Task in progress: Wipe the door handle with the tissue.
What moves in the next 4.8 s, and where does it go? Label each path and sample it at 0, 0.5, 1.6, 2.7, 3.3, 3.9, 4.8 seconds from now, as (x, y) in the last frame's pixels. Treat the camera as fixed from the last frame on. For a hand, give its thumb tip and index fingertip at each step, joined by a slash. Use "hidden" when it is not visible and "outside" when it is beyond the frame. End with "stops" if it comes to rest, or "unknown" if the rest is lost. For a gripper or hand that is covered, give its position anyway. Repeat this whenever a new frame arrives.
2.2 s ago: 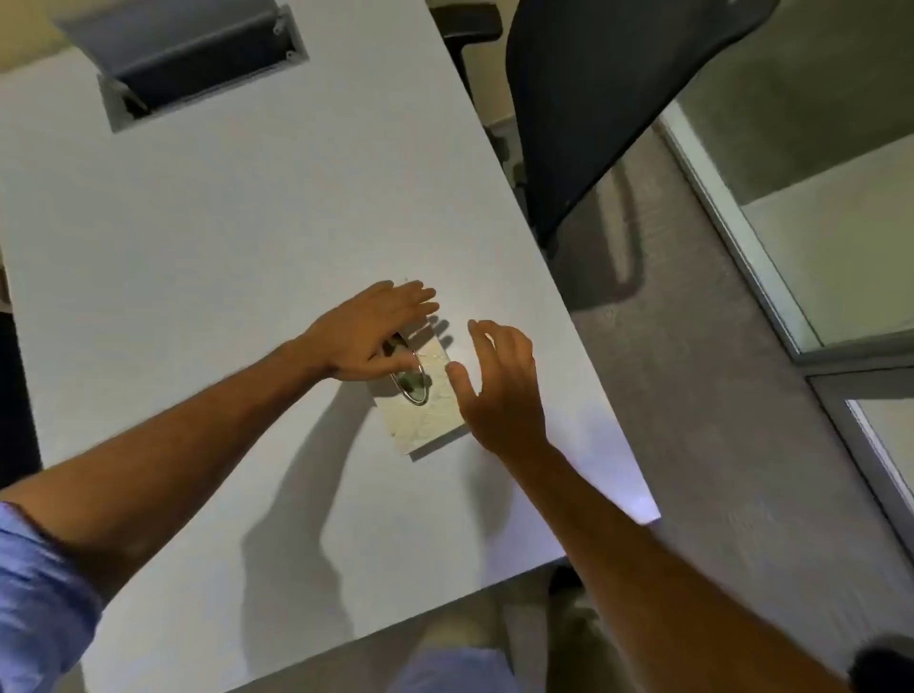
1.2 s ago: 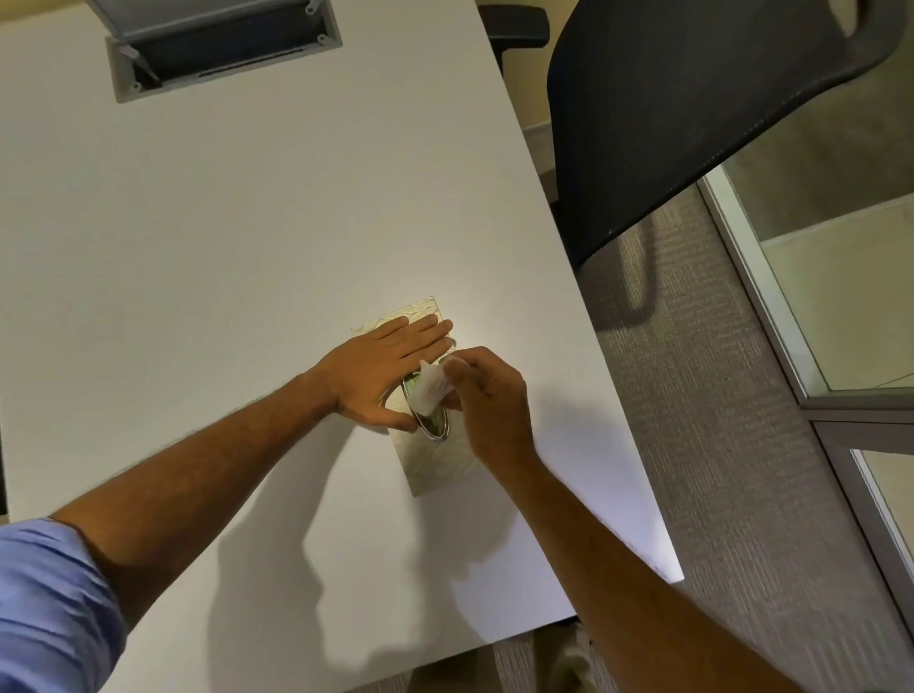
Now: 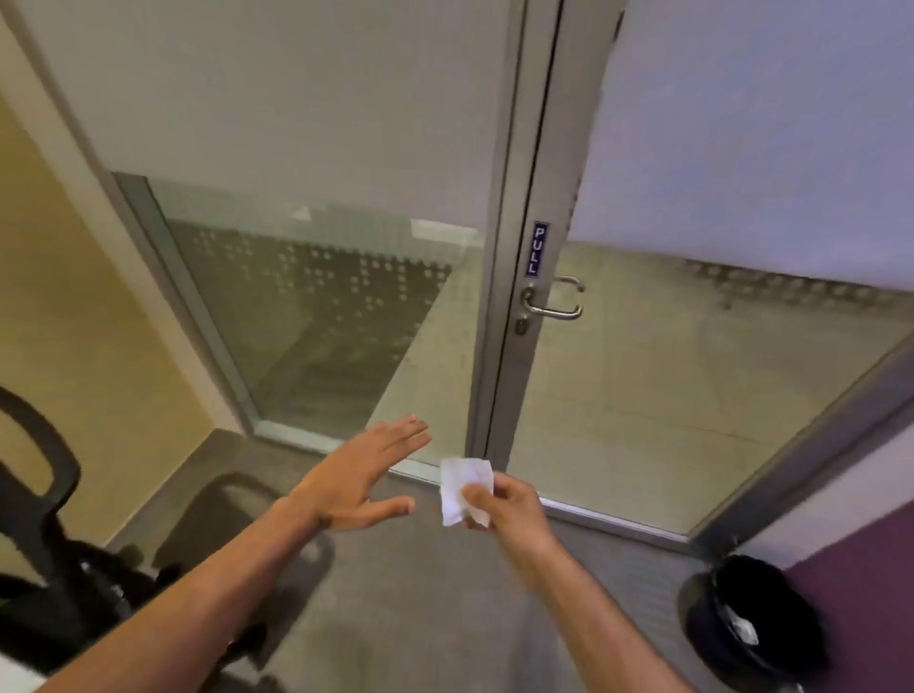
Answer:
white paper tissue: (464, 489) (620, 393) (587, 308) (547, 306) (537, 285) (542, 306) (566, 311)
left hand: (421, 500)/(425, 431) (570, 351)/(578, 310) (602, 170)/(624, 129) stops
right hand: (467, 499)/(461, 503) (611, 408)/(607, 395) (608, 308)/(589, 309) (542, 314)/(544, 298) (546, 296)/(541, 292) (554, 312)/(541, 300) (567, 310)/(568, 312)

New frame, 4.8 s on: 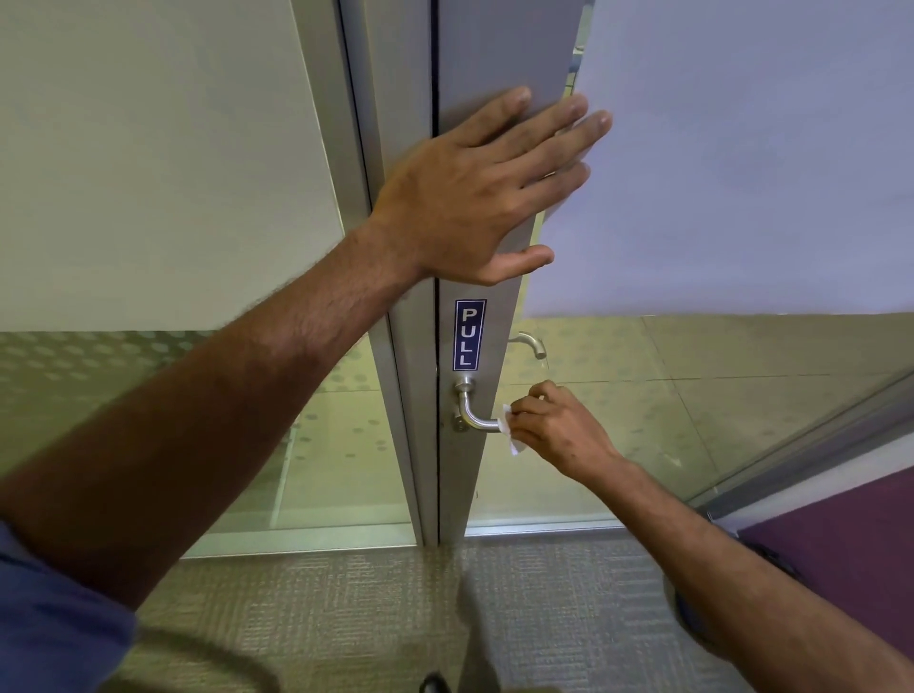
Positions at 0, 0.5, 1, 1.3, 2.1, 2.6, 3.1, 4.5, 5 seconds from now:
white paper tissue: (511, 429) (548, 391) (537, 403) (542, 401) (545, 397) (491, 440) (469, 415) (542, 393) (542, 400)
right hand: (513, 431)/(513, 429) (561, 394)/(556, 394) (567, 396)/(542, 408) (566, 412)/(547, 419) (565, 408)/(539, 412) (482, 451)/(480, 439) (456, 428)/(453, 409) (561, 396)/(557, 406) (558, 413)/(537, 413)

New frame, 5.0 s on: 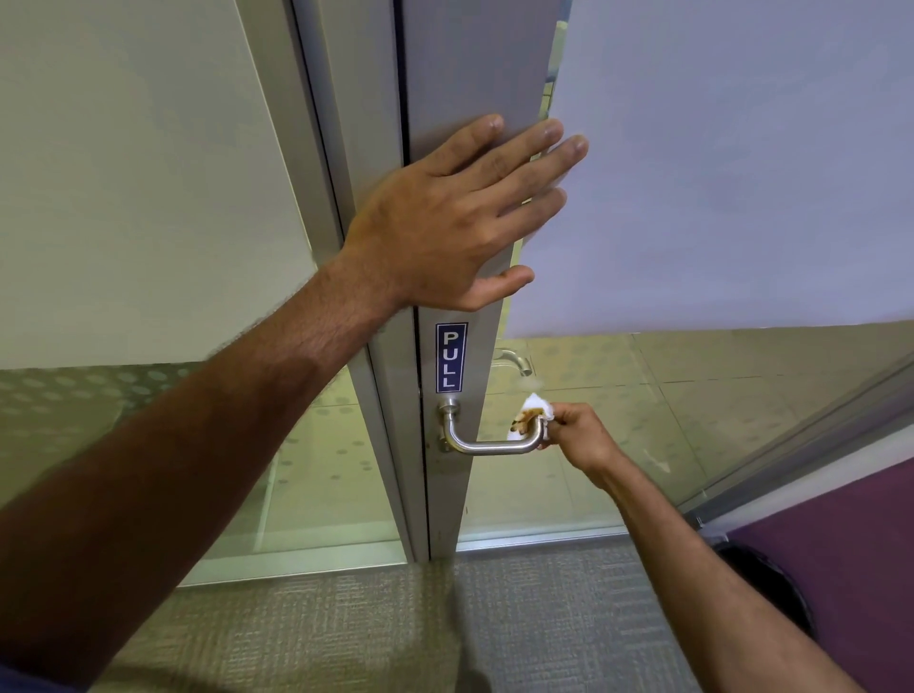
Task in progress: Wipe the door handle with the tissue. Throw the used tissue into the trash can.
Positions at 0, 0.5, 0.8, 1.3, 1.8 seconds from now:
white paper tissue: (530, 420) (505, 445) (658, 442) (888, 515) (817, 581)
left hand: (532, 251)/(546, 166) (540, 241)/(549, 171) (710, 401)/(724, 337) (883, 520)/(867, 461) (818, 562)/(806, 528)
right hand: (546, 433)/(525, 434) (497, 467)/(492, 457) (657, 473)/(648, 442) (888, 531)/(887, 518) (823, 594)/(823, 588)

